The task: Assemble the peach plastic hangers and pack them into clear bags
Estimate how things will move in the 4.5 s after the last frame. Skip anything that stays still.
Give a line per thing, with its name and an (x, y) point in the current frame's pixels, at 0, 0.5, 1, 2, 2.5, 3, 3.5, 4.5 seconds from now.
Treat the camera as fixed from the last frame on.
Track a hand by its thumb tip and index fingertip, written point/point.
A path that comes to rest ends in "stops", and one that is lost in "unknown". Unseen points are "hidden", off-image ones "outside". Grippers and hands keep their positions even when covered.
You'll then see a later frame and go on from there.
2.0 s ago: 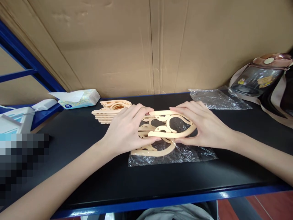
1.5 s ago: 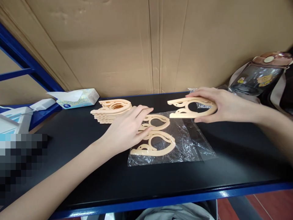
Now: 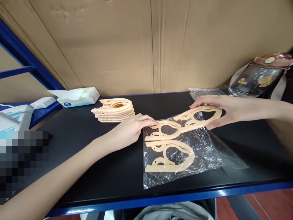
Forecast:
peach folding hanger: (199, 118) (185, 124) (180, 125) (166, 127) (164, 128) (163, 129) stops
clear plastic bag with hangers: (183, 150) (184, 149) (185, 148) (182, 146) (182, 146) (180, 146) stops
left hand: (140, 126)/(159, 126) (141, 125)/(152, 123) (144, 124)/(152, 126) (146, 124)/(149, 124) (146, 124)/(148, 126) (148, 126)/(149, 126) (148, 127)/(149, 126) (143, 124)/(147, 121)
right hand: (203, 128)/(191, 111) (192, 134)/(188, 117) (196, 131)/(191, 118) (182, 128)/(185, 117) (181, 128)/(182, 119) (178, 128)/(181, 120) stops

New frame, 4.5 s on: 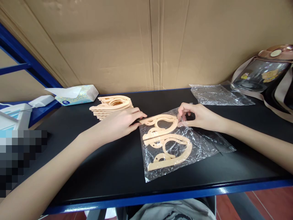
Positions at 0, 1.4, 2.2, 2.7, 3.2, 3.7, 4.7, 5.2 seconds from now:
peach folding hanger: (160, 126) (157, 116) stops
peach folding hanger: (114, 101) hidden (113, 101) (150, 103) (166, 110) (175, 121) (188, 126) (182, 129)
clear plastic bag with hangers: (179, 143) (172, 139) (172, 139) (172, 139) (172, 139) (172, 139) (171, 129) (171, 129)
left hand: (142, 121)/(146, 119) (133, 106)/(132, 105) (110, 110)/(108, 95) (148, 120)/(138, 92) (155, 125)/(153, 98) (165, 136)/(167, 105) (146, 158)/(156, 114) (146, 155)/(154, 114)
right hand: (177, 127)/(183, 119) (176, 125)/(182, 118) (186, 117)/(181, 114) (184, 107)/(175, 104) (183, 108)/(174, 97) (173, 137)/(167, 105) (194, 137)/(178, 122) (202, 136)/(183, 119)

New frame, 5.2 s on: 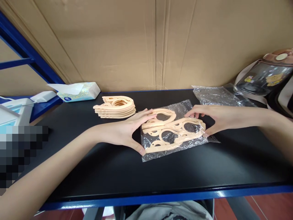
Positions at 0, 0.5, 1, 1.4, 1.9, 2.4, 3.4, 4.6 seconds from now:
peach folding hanger: (184, 130) (176, 133) (170, 135) (167, 135) (167, 136) (169, 135) (169, 135) (169, 138)
right hand: (204, 138)/(185, 120) (196, 133)/(184, 121) (191, 137)/(178, 127) (189, 137)/(173, 124) (187, 137)/(171, 125) (189, 136)/(175, 129) (191, 135)/(178, 130) (191, 109)/(190, 109)

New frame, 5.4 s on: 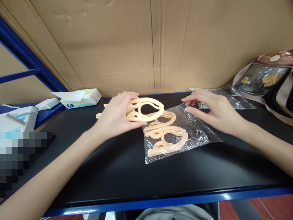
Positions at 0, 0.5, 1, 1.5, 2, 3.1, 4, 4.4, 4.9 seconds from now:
peach folding hanger: (143, 109) (168, 131) (175, 121) (208, 106) (193, 116) (167, 125) (163, 124) (163, 122) (165, 119)
left hand: (146, 123)/(139, 100) (173, 147)/(159, 120) (161, 134)/(153, 113) (138, 122)/(150, 118) (140, 125)/(153, 119) (140, 133)/(167, 130) (157, 134)/(165, 118) (159, 135)/(169, 123) (177, 143)/(183, 127)
right hand: (186, 111)/(182, 103) (170, 147)/(162, 116) (180, 134)/(172, 109) (211, 111)/(203, 101) (200, 125)/(185, 110) (186, 128)/(174, 116) (179, 127)/(168, 117) (178, 127)/(168, 117) (188, 115)/(193, 110)

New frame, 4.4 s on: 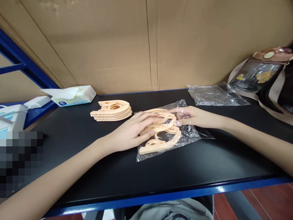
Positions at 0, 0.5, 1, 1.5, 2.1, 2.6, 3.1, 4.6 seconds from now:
peach folding hanger: (158, 119) (161, 116) (161, 116) (161, 116) (161, 116) (161, 116) (161, 116) (158, 92)
clear plastic bag with hangers: (168, 130) (170, 129) (175, 129) (173, 130) (172, 128) (170, 129) (170, 129) (158, 97)
left hand: (155, 132)/(166, 120) (173, 140)/(179, 124) (187, 155)/(184, 127) (188, 161)/(189, 132) (185, 140)/(196, 129) (188, 149)/(184, 147) (182, 146)/(184, 133) (160, 104)/(167, 98)
right hand: (174, 124)/(165, 114) (184, 112)/(189, 107) (183, 106)/(191, 102) (179, 113)/(180, 114) (172, 122)/(168, 115) (171, 119)/(166, 114) (174, 118)/(166, 114) (199, 97)/(197, 99)

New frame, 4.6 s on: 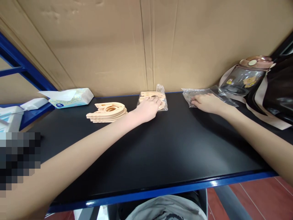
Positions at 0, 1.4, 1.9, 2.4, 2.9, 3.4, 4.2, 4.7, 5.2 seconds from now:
empty clear plastic bag: (207, 98) (169, 138) (172, 135) (169, 135) (165, 139) (164, 139) stops
left hand: (155, 107)/(161, 101) (147, 145)/(148, 119) (150, 156)/(144, 122) (139, 166)/(138, 120) (137, 169)/(137, 118) (134, 168)/(136, 118) (125, 156)/(137, 116) (108, 115)/(107, 98) (103, 119)/(104, 100)
right hand: (192, 101)/(190, 102) (171, 117)/(176, 121) (172, 116)/(181, 112) (172, 113)/(177, 109) (166, 146)/(152, 131) (165, 149)/(151, 124) (183, 119)/(179, 120) (182, 106)/(179, 108) (182, 108)/(177, 109)

